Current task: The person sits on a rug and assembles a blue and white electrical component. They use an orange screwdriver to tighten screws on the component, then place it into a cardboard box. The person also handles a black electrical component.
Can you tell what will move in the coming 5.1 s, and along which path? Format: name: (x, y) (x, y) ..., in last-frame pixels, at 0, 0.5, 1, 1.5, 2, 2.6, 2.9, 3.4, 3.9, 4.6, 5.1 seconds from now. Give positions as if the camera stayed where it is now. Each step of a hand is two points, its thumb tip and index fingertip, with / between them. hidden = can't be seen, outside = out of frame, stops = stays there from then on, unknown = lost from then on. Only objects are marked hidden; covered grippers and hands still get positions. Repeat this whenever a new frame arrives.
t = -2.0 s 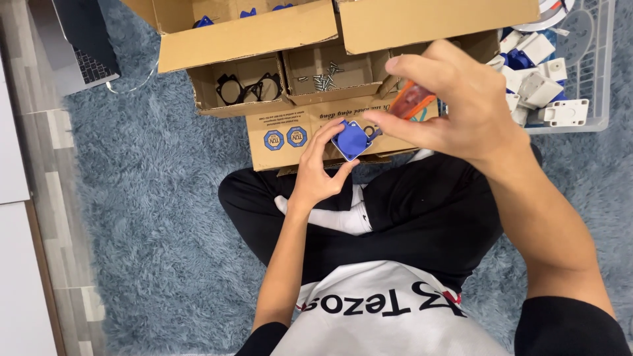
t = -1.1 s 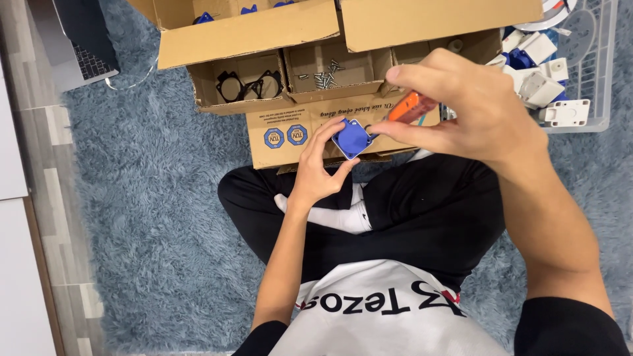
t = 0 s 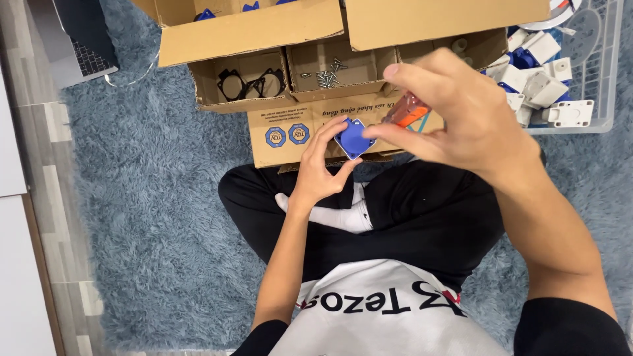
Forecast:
orange-handled screwdriver: (400, 115) (397, 118) (399, 116) (404, 118) (409, 129) (434, 83) (394, 60) (419, 64) (461, 145) (459, 163) (458, 161)
small silver screw: hidden hidden hidden hidden hidden hidden hidden hidden (323, 131) (332, 164) (338, 173)
left hand: (362, 159)/(346, 125) (362, 158)/(346, 124) (362, 159)/(345, 125) (362, 159)/(345, 125) (360, 159)/(346, 126) (359, 157)/(344, 124) (360, 157)/(344, 124) (362, 159)/(339, 120) (321, 159)/(313, 136) (333, 167)/(334, 160) (335, 174)/(341, 167)
right hand: (369, 128)/(388, 76) (388, 130)/(387, 84) (403, 126)/(389, 74) (392, 128)/(398, 83) (406, 135)/(417, 97) (488, 91)/(500, 63) (412, 69)/(424, 47) (448, 76)/(471, 57) (527, 162)/(548, 140) (527, 175)/(546, 149) (513, 169)/(537, 138)

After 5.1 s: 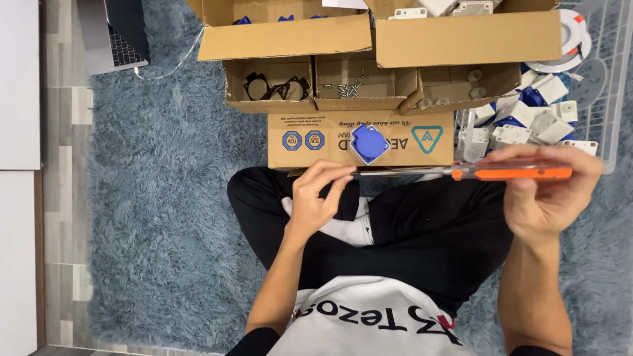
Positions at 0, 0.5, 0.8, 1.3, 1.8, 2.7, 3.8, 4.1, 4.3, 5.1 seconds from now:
orange-handled screwdriver: (469, 172) (476, 177) (456, 148) (455, 133) (434, 135) (440, 134) (441, 131) (445, 129) (447, 130) (439, 130)
small silver screw: (352, 173) (378, 196) (381, 166) (388, 156) (388, 154) (388, 153) (388, 153) (390, 155) stops
left hand: (349, 175)/(355, 169) (376, 199)/(378, 182) (365, 167)/(378, 138) (382, 163)/(378, 139) stops
right hand: (521, 182)/(546, 156) (512, 188)/(556, 138) (474, 155)/(513, 109) (471, 139)/(504, 92) (445, 141)/(455, 93) (458, 143)/(451, 93) (459, 142)/(459, 90) (425, 138)/(452, 93) (415, 136)/(459, 92) (417, 138)/(439, 97)

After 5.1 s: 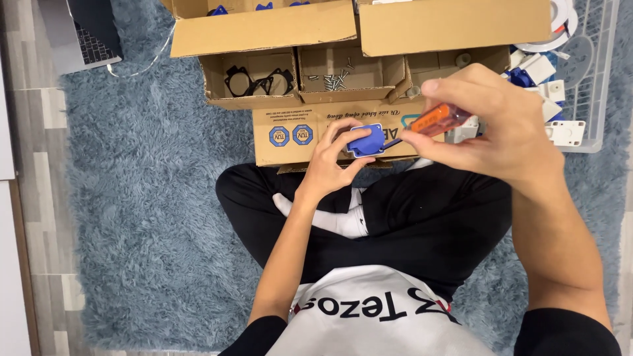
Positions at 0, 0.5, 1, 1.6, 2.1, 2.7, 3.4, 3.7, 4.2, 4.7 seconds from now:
orange-handled screwdriver: (427, 123) (424, 132) (424, 129) (423, 131) (423, 137) (423, 136) (415, 135) (465, 135) (414, 79) (407, 77)
right hand: (406, 131)/(426, 88) (440, 136)/(420, 101) (399, 138)/(424, 98) (442, 136)/(418, 103) (394, 143)/(422, 106) (439, 149)/(423, 107) (397, 136)/(426, 98) (485, 123)/(502, 111) (435, 92)/(467, 79) (422, 90)/(443, 78)

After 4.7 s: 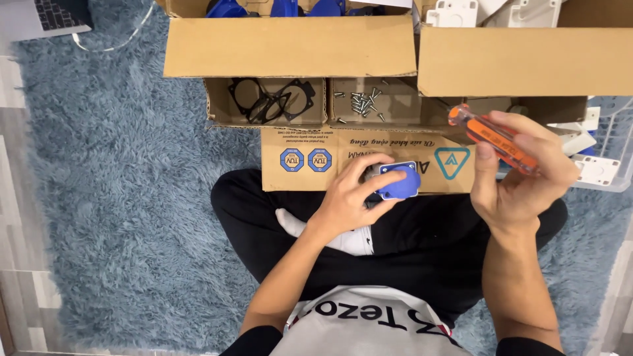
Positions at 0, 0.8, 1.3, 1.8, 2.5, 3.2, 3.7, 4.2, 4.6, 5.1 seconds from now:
orange-handled screwdriver: (473, 125) (492, 255) (472, 267) (451, 267) (442, 254) (467, 284) (565, 310) (615, 286) (582, 270) (542, 263)
small silver screw: hidden (358, 211) (350, 247) (344, 257) (347, 250) (383, 286) (453, 311) (499, 296) (499, 287) (499, 288)
left hand: (398, 195)/(402, 174) (349, 236)/(346, 213) (352, 248)/(355, 238) (343, 255)/(345, 249) (346, 249)/(345, 245) (381, 280)/(377, 274) (394, 224)/(430, 198) (427, 214)/(428, 178) stops
right hand: (487, 143)/(524, 140) (542, 282)/(577, 282) (518, 286)/(549, 283) (493, 281)/(520, 274) (475, 262)/(499, 256) (493, 287)/(526, 268) (600, 313)/outside (627, 279)/outside (576, 257)/outside (499, 258)/(560, 248)

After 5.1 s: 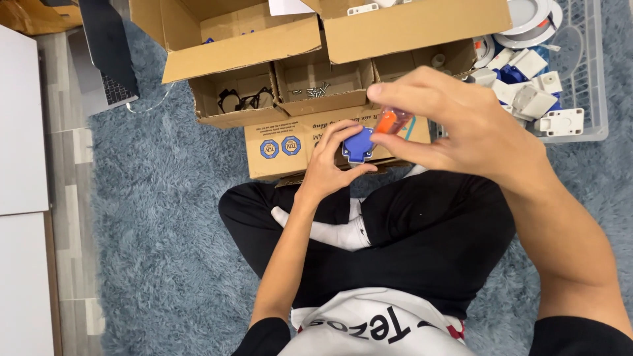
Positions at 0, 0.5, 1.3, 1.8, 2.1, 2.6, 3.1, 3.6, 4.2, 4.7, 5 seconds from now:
orange-handled screwdriver: (389, 124) (391, 118) (387, 125) (386, 121) (389, 123) (385, 119) (390, 129) (389, 130) (387, 135) (453, 151) (406, 197)
right hand: (374, 139)/(375, 95) (377, 139)/(368, 81) (362, 143)/(369, 89) (374, 139)/(362, 96) (355, 127)/(367, 89) (387, 140)/(364, 86) (345, 142)/(369, 102) (392, 146)/(368, 106) (355, 148)/(371, 104) (488, 156)/(495, 121) (438, 186)/(434, 178)

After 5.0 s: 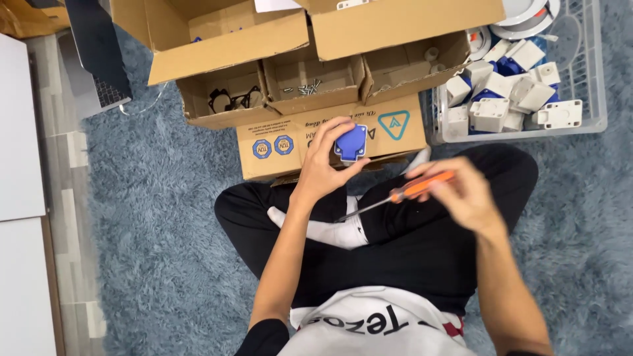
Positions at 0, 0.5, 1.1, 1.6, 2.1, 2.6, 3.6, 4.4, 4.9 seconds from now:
blue and white electrical socket: (350, 142) (351, 142) (369, 190) (383, 204) (381, 197) stops
orange-handled screwdriver: (402, 194) (374, 207) (380, 231) stops
left hand: (369, 160)/(353, 122) (370, 153)/(346, 118) (376, 207)/(374, 172) (388, 221)/(370, 173) (383, 215)/(378, 188) (381, 211)/(377, 186) (386, 217)/(373, 177) (384, 212)/(374, 178) (383, 212)/(383, 190)
right hand: (435, 181)/(430, 173) (387, 213)/(380, 205) (405, 193)/(388, 177) (388, 224)/(386, 179) (397, 197)/(385, 176) (398, 212)/(387, 169) (389, 204)/(380, 180) (383, 215)/(380, 185) (394, 194)/(381, 173)

